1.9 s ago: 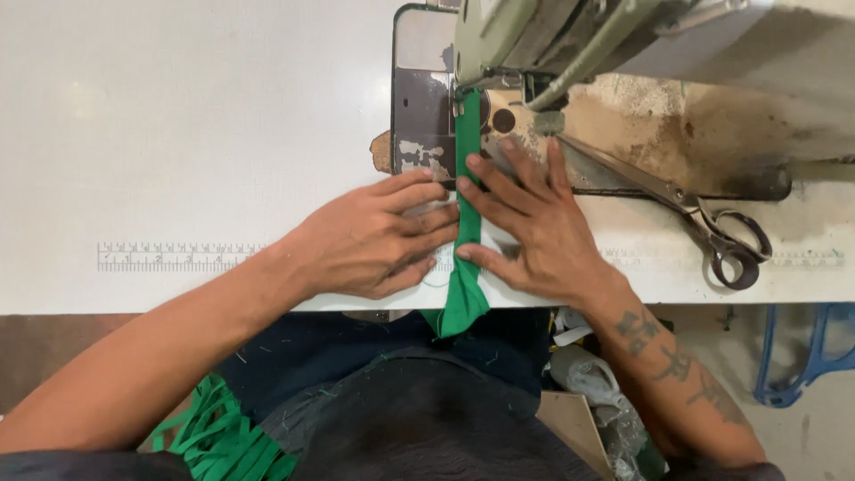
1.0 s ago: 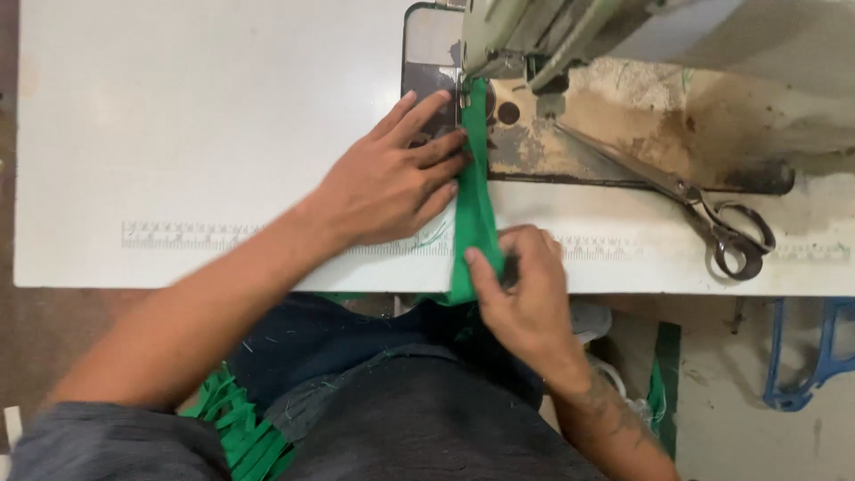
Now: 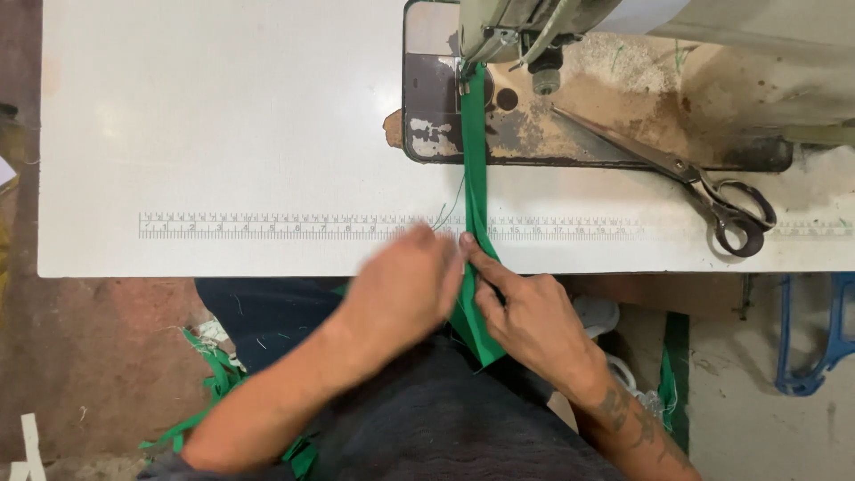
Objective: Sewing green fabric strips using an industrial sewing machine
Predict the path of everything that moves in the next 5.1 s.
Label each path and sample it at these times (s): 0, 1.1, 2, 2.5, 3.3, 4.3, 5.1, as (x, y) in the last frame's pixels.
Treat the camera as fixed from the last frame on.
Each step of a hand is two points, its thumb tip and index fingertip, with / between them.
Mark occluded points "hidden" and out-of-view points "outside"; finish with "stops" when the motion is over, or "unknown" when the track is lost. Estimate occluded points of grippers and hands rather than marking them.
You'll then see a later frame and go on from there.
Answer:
green fabric strip: (477, 214) (475, 216) (478, 193) (476, 182) (476, 184) (476, 218) (474, 189)
left hand: (459, 258)/(452, 247) (462, 221)/(471, 189) (455, 239)/(476, 199) (451, 233)/(466, 200) (458, 184)/(464, 146) (462, 250)/(464, 228) (459, 262)/(473, 218)
right hand: (485, 287)/(462, 252) (477, 310)/(457, 262) (478, 206)/(474, 148) (469, 229)/(468, 160) (473, 245)/(508, 245) (483, 291)/(460, 253) (480, 210)/(475, 159)

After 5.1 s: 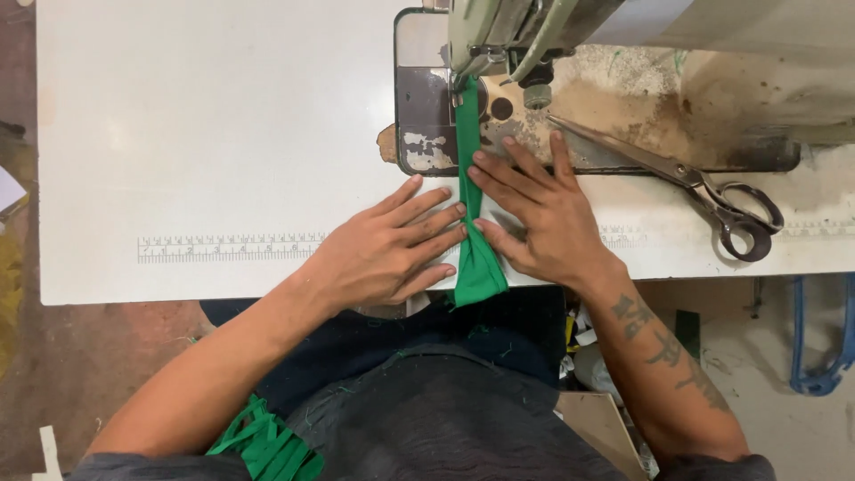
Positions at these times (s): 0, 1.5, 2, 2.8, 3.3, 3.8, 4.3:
green fabric strip: (470, 200) (477, 216) (472, 226) (473, 238) (473, 237) (475, 238) (473, 221)
left hand: (456, 275)/(470, 230) (454, 250)/(441, 213) (469, 305)/(471, 283) (452, 256)/(468, 215) (444, 267)/(468, 218) (455, 274)/(472, 221) (454, 279)/(467, 227)
right hand: (477, 220)/(470, 170) (486, 272)/(518, 227) (481, 298)/(457, 257) (481, 341)/(466, 277) (482, 370)/(473, 338) (514, 262)/(500, 226) (464, 247)/(461, 178)

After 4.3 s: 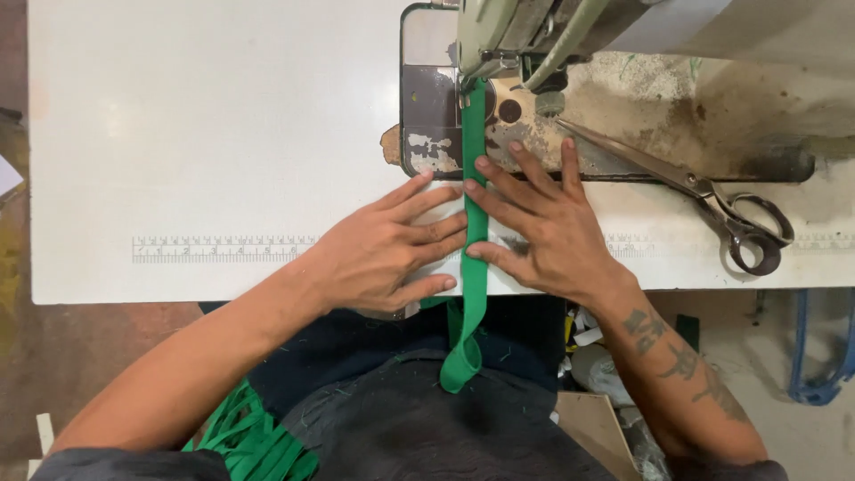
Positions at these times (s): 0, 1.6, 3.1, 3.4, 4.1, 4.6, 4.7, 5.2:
green fabric strip: (476, 230) (469, 240) (476, 241) (478, 240) (479, 225) (476, 221) (475, 222) (473, 204)
left hand: (455, 289)/(470, 235) (480, 330)/(443, 295) (475, 332)/(470, 312) (462, 300)/(465, 277) (459, 287)/(480, 236) (452, 290)/(473, 245) (452, 289)/(470, 245) (445, 252)/(464, 212)
right hand: (466, 255)/(464, 185) (578, 314)/(591, 261) (492, 326)/(467, 273) (488, 326)/(471, 270) (487, 227)/(486, 169) (483, 241)/(474, 186) (477, 247)/(469, 188) (477, 225)/(465, 167)

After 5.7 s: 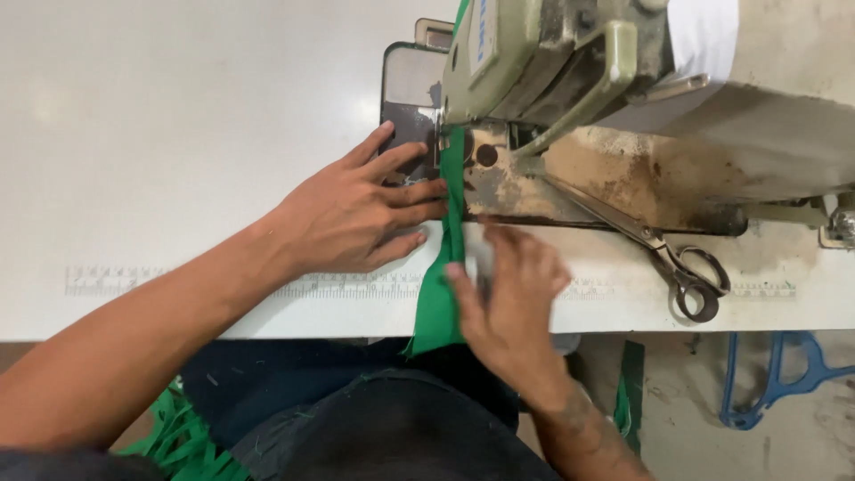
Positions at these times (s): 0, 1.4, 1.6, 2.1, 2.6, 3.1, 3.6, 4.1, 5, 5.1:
green fabric strip: (452, 240) (457, 276) (455, 292) (458, 259) (454, 249) (454, 242) (453, 267) (464, 282) (456, 264) (457, 261)
left hand: (422, 244)/(444, 210) (442, 302)/(455, 266) (432, 310)/(452, 270) (431, 314)/(452, 272) (422, 327)/(446, 280) (420, 263)/(444, 224) (427, 239)/(449, 213) (430, 352)/(420, 322) (443, 362)/(440, 334) (443, 363)/(442, 336)
right hand: (460, 261)/(482, 219) (456, 363)/(431, 314) (477, 425)/(451, 355) (459, 266)/(452, 210) (452, 291)/(444, 236) (461, 237)/(447, 182) (446, 293)/(484, 296) (467, 348)/(493, 288) (467, 338)/(437, 299) (467, 337)/(439, 300)

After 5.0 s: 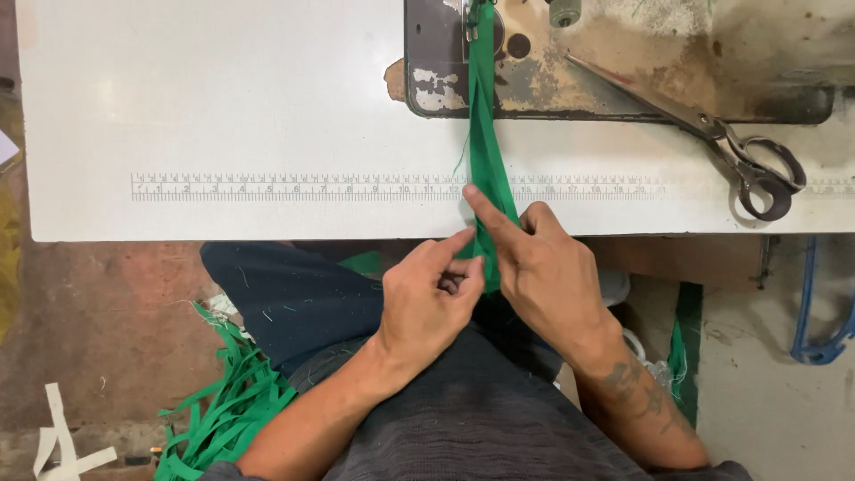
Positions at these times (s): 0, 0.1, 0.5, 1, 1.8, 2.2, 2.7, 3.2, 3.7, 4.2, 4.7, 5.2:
green fabric strip: (486, 154) (488, 151) (487, 163) (487, 161) (485, 163) (488, 167) (485, 143) (485, 139) (485, 128) (487, 154) (483, 147) (482, 155)
left hand: (476, 258)/(472, 230) (477, 259)/(475, 231) (470, 238)/(471, 212) (471, 170)/(472, 146) (442, 167)/(474, 144) (457, 194)/(482, 162) (459, 198)/(480, 161) (453, 179)/(475, 147) (453, 135)/(476, 104) (480, 207)/(465, 185) (471, 222)/(469, 222) (462, 188)/(474, 156)
right hand: (500, 233)/(468, 191) (501, 233)/(470, 193) (495, 245)/(468, 198) (492, 247)/(469, 202) (491, 246)/(470, 200) (496, 276)/(468, 221) (482, 171)/(479, 104) (480, 173)/(476, 98) (481, 158)/(504, 145) (495, 195)/(526, 172) (487, 219)/(468, 188) (479, 252)/(463, 201)

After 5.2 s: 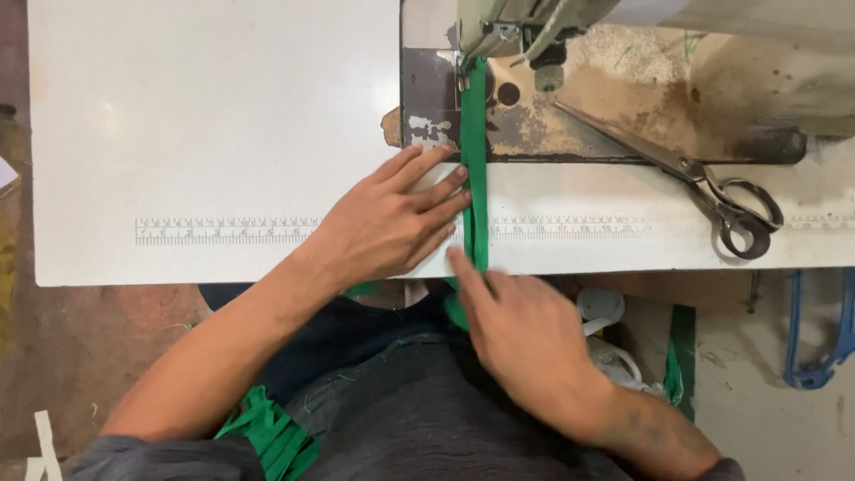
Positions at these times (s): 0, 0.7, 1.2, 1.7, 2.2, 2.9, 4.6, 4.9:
green fabric strip: (477, 198) (480, 178) (478, 171) (480, 175) (483, 175) (476, 177) (449, 149) (438, 162)
left hand: (458, 230)/(470, 198) (458, 240)/(472, 201) (450, 203)/(465, 170) (461, 211)/(470, 164) (481, 243)/(481, 193) (454, 259)/(469, 217) unknown
right hand: (475, 291)/(459, 242) (478, 217)/(473, 150) (484, 188)/(474, 123) (487, 170)/(473, 135) (495, 182)/(487, 137) (479, 225)/(469, 177) (466, 169)/(475, 97) (530, 146)/(540, 113)

